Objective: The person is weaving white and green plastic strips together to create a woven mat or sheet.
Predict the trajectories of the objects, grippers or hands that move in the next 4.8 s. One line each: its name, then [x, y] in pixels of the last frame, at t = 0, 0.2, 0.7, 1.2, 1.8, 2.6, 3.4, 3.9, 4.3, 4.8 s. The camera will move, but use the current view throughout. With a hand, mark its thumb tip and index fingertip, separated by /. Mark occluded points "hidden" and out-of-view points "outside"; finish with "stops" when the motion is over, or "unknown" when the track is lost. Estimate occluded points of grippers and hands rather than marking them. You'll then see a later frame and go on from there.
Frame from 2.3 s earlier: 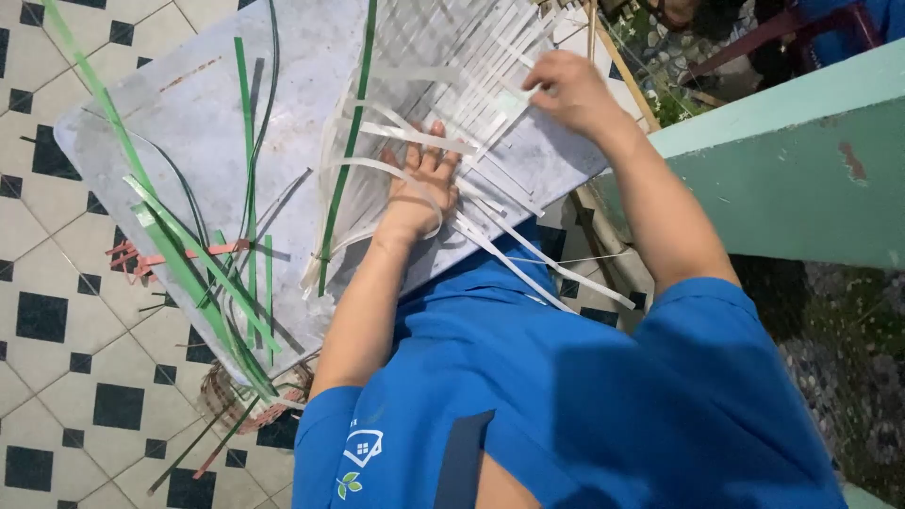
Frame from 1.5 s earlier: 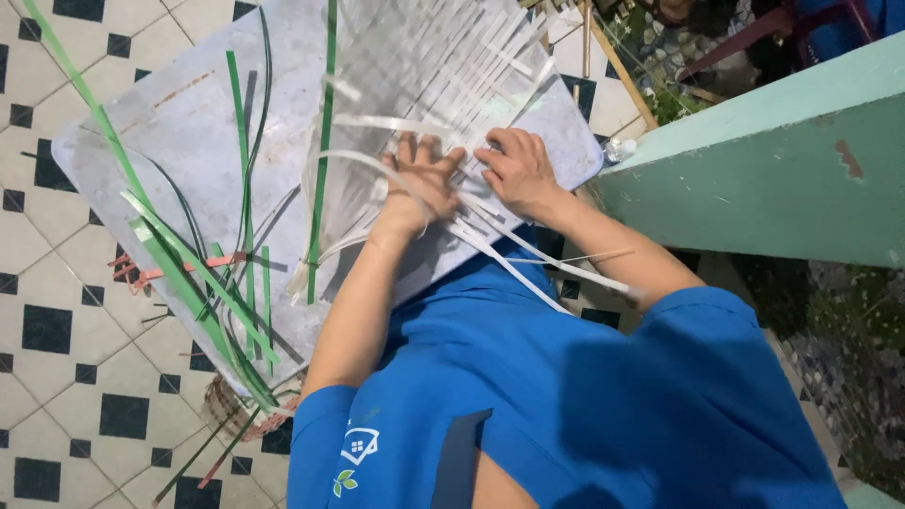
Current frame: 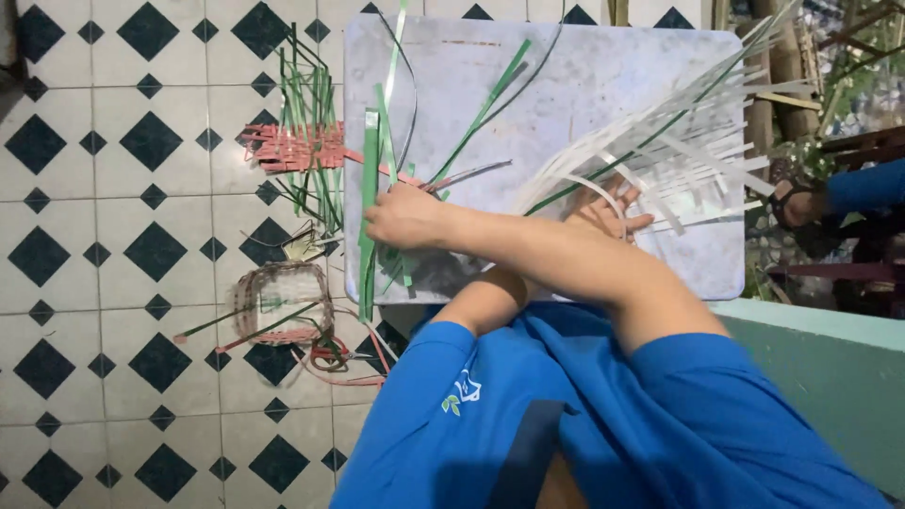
woven white plastic strip mat with green edge strip: [643, 156] [642, 159] [652, 162] [602, 170] [604, 166] [597, 165] [614, 178] [596, 170] [604, 167] [609, 163]
short white plastic strip: hidden hidden hidden hidden [697, 210] [646, 220] [673, 216] [680, 207] [699, 212] [690, 210]
left hand: [600, 234]/[608, 197] [575, 233]/[583, 192] [568, 232]/[575, 194] [597, 237]/[607, 202] [611, 236]/[621, 201] [609, 235]/[620, 203] [605, 235]/[632, 203] [607, 236]/[621, 210] [610, 233]/[628, 215] [605, 233]/[636, 210]
right hand: [378, 225]/[384, 231] [372, 227]/[380, 235] [400, 226]/[413, 233] [504, 289]/[510, 298] [658, 232]/[686, 193] [655, 222]/[663, 221] [649, 227]/[650, 213] [649, 215]/[656, 202] [679, 219]/[686, 205] [664, 224]/[685, 202]

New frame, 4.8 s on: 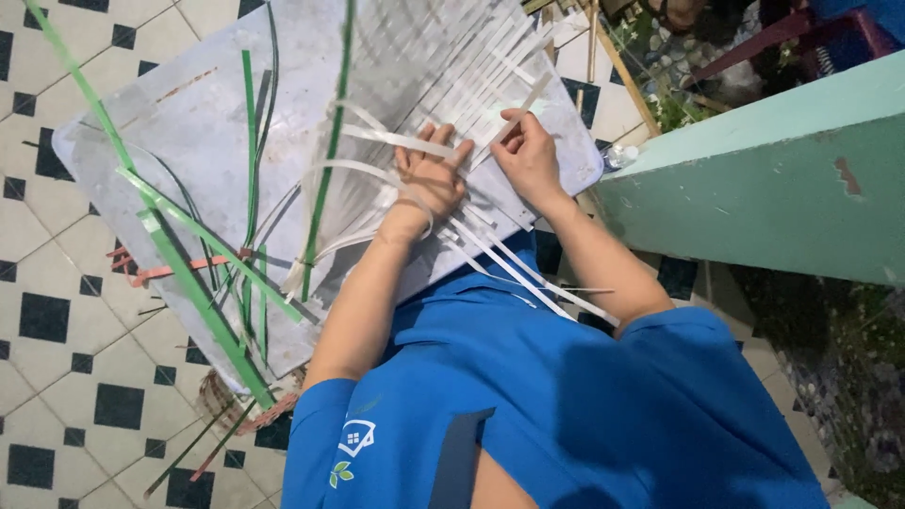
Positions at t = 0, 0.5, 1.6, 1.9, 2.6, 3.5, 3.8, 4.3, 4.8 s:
short white plastic strip: [515, 119] [516, 118] [527, 115] [536, 132] [510, 94] [512, 86] stops
left hand: [457, 183]/[473, 144] [465, 175]/[476, 150] [486, 163]/[480, 147] [479, 157]/[483, 143] [479, 150]/[484, 125] [476, 154]/[477, 121] [475, 152]/[479, 122] [474, 154]/[485, 124] [476, 157]/[487, 123]
right hand: [499, 147]/[505, 114] [499, 148]/[507, 109] [504, 146]/[503, 126] [516, 155]/[513, 147] [493, 112]/[530, 46] [508, 96]/[512, 70] [523, 88]/[523, 71] [525, 85]/[537, 43] [536, 97]/[533, 85]

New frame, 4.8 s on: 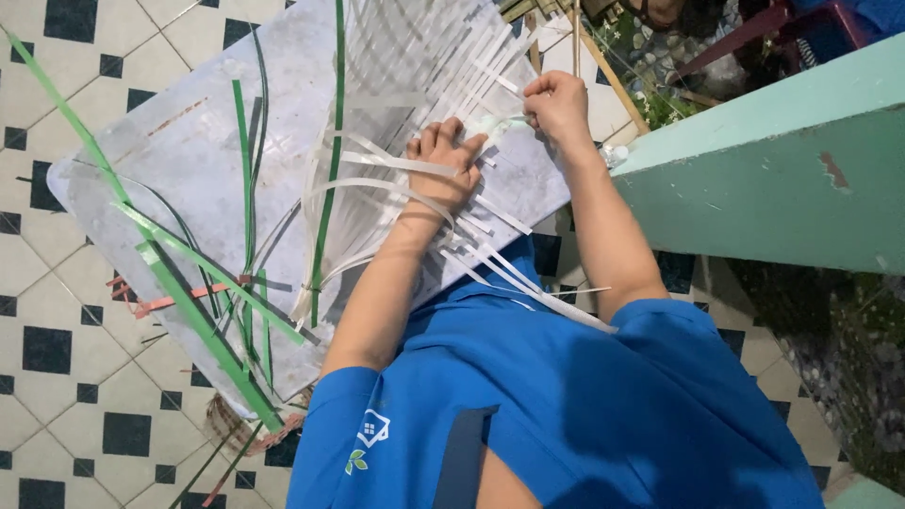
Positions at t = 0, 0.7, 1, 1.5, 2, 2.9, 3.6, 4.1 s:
right hand: [529, 110]/[525, 99] [506, 116]/[501, 118] [513, 114]/[493, 97] [510, 86]/[510, 76] [504, 88]/[491, 78] [496, 99]/[489, 88] [500, 97]/[491, 85] [515, 90]/[513, 76]

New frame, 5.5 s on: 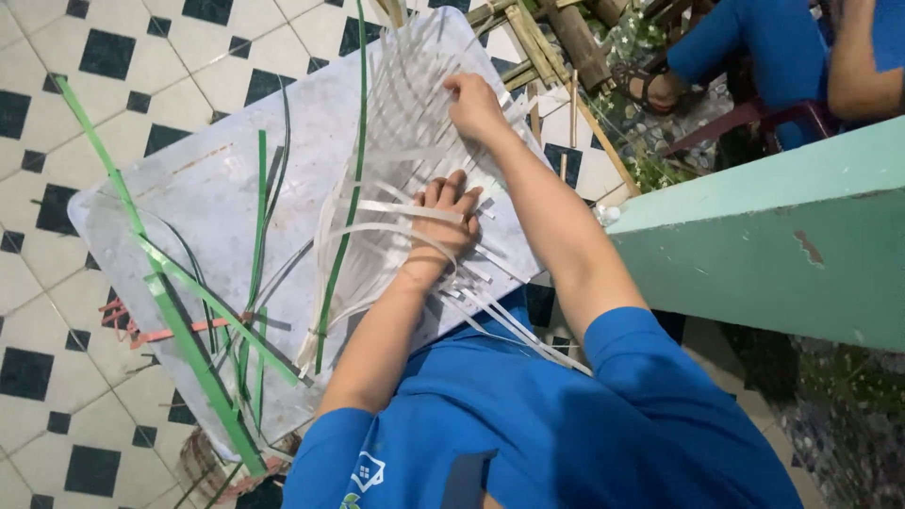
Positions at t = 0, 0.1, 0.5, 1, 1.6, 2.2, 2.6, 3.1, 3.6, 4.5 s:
right hand: [464, 106]/[443, 87] [460, 98]/[441, 89] [451, 108]/[437, 97] [448, 79]/[445, 80] [425, 91]/[419, 78] [422, 97]/[418, 81] [434, 137]/[443, 102] [443, 138]/[445, 116] [441, 137]/[444, 120] [446, 146]/[445, 130]

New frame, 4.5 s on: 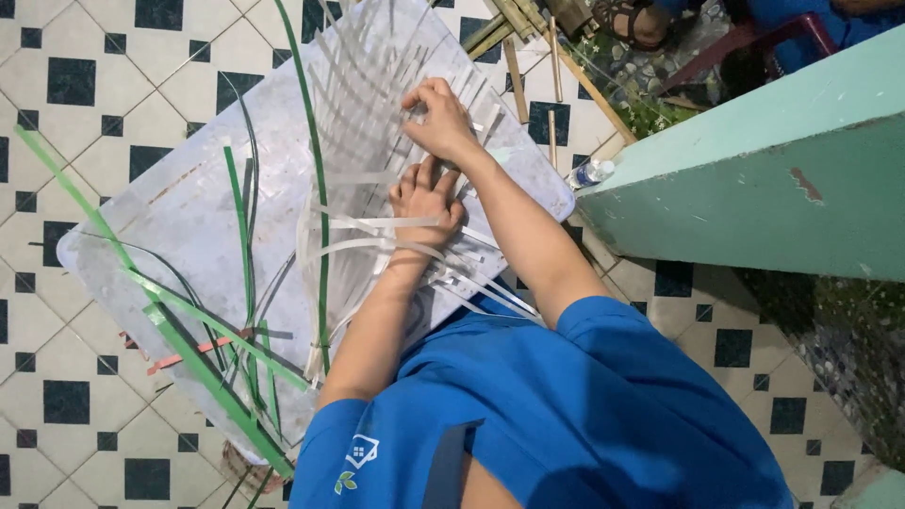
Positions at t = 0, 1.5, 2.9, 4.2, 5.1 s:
right hand: [409, 126]/[406, 110] [489, 141]/[481, 136] [491, 155]/[487, 146] [470, 168]/[477, 152] [473, 172]/[468, 160]

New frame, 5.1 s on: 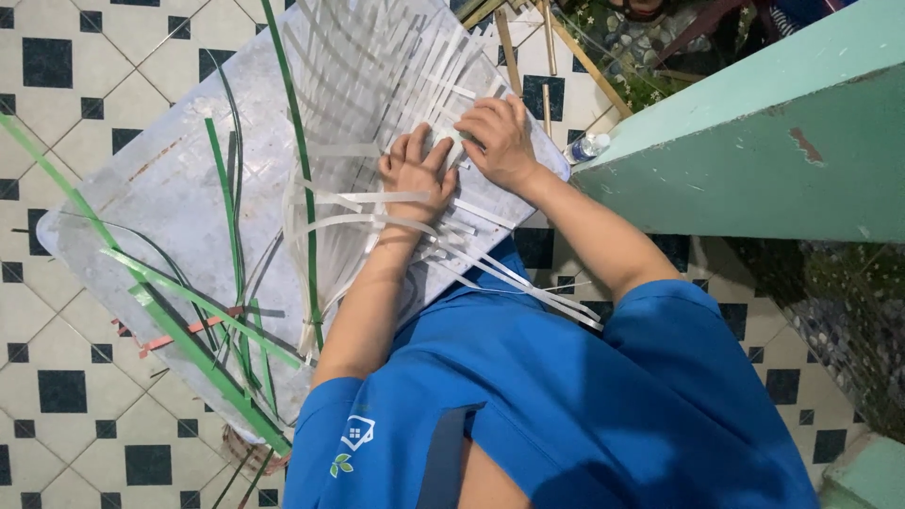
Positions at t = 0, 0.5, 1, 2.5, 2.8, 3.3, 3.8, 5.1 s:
right hand: [462, 140]/[457, 127] [447, 124]/[439, 97] [444, 118]/[441, 116] [443, 118]/[437, 104] stops

